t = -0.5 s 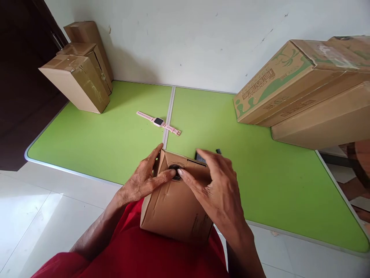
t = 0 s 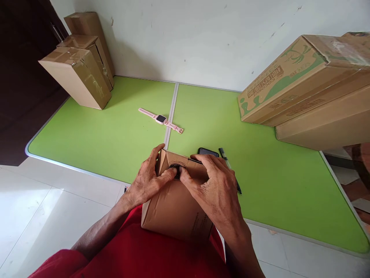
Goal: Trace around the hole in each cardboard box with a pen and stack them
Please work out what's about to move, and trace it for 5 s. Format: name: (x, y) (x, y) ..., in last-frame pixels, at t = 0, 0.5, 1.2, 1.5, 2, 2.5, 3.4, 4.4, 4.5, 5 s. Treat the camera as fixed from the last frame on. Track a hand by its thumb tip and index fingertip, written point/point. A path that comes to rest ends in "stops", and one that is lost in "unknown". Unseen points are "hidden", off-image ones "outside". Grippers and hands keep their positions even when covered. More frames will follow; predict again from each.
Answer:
flat cardboard box with white label and round hole: (176, 197) (175, 196) (160, 190) (165, 190) (189, 197) (192, 199) (189, 198) (184, 193) (183, 192) (174, 189)
black and clear pen: (230, 169) (230, 169) (230, 169) (232, 168) hidden (264, 207) (251, 205) (235, 167) stops
black smartphone: (208, 156) (208, 156) (208, 156) (208, 156) (208, 156) (208, 156) (208, 156) (208, 156) (208, 156) (212, 170)
left hand: (176, 169)/(166, 146) (171, 167)/(160, 149) (145, 163)/(146, 156) (150, 169)/(150, 154) (175, 183)/(164, 150) (187, 190)/(172, 153) (183, 189)/(174, 152) (167, 181)/(159, 152) (168, 182)/(160, 153) (156, 178)/(154, 155)
right hand: (184, 166)/(188, 161) (186, 163)/(191, 154) (238, 178)/(247, 181) (232, 182)/(236, 187) (249, 178)/(257, 176) (205, 180)/(206, 175) (202, 184)/(201, 185) (232, 170)/(236, 178) (228, 170)/(233, 175) (204, 181)/(212, 176)

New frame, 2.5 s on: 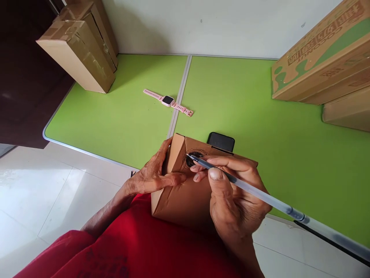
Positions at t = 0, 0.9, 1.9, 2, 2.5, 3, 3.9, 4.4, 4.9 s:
flat cardboard box with white label and round hole: (194, 185) (190, 184) (185, 179) (185, 178) (176, 174) (171, 172) (173, 173) stops
black and clear pen: hidden (258, 198) (253, 154) stops
black smartphone: (220, 144) (220, 144) (220, 144) (220, 144) (219, 153) (219, 158) hidden hidden hidden
left hand: (188, 176)/(177, 137) (183, 175)/(177, 136) (167, 166)/(162, 136) (168, 167)/(163, 137) (157, 163)/(157, 140) (153, 162)/(153, 139) (165, 161)/(165, 141) unknown
right hand: (209, 166)/(209, 161) (206, 171)/(204, 171) (249, 158)/(253, 166) (243, 157)/(249, 163) (213, 168)/(223, 163) unknown

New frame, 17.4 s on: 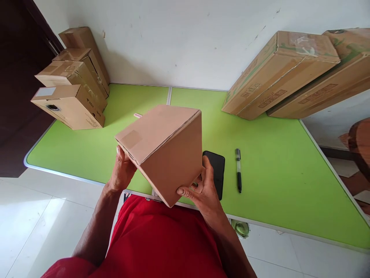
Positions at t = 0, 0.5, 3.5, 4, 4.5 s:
plain taped cardboard box with torn corner: (164, 151) (159, 167) hidden hidden (184, 181)
black and clear pen: (238, 170) (238, 170) (241, 170) (247, 177) (259, 192)
right hand: (176, 184)/(197, 156) (175, 194)/(183, 176) (240, 177)/(246, 185) unknown

